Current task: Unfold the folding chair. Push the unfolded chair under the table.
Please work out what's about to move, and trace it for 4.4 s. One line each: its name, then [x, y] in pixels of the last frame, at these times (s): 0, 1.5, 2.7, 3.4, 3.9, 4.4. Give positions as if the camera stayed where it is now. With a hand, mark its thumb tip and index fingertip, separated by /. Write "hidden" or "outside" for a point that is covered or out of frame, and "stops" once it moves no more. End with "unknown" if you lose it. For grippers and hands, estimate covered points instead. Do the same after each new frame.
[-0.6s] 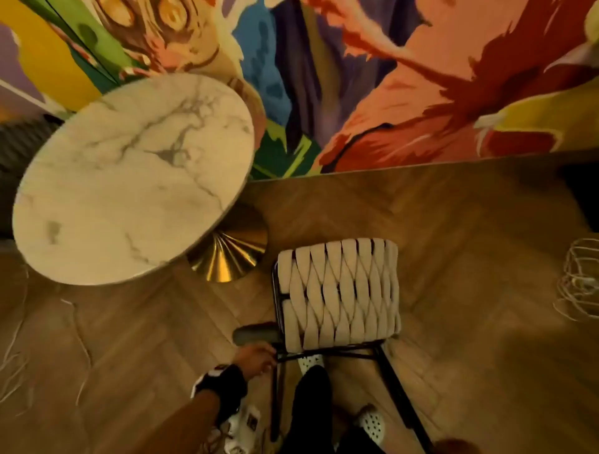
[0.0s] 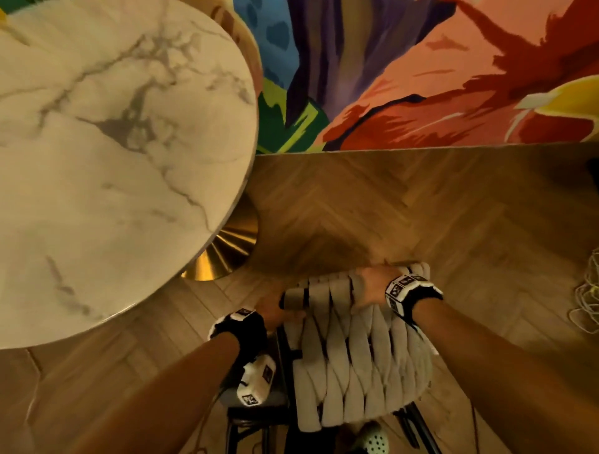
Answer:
chair with woven backrest and dark seat: [342, 365] [480, 348] [417, 240] [369, 147] [369, 137] [357, 126]
left hand: [307, 315]/[304, 298] outside outside [204, 341]/[211, 347] [225, 304]/[233, 313] [251, 310]/[262, 318]
right hand: [349, 312]/[354, 278] outside [547, 310]/[536, 307] [477, 201]/[473, 196] [468, 92]/[475, 95] [436, 87]/[438, 82]

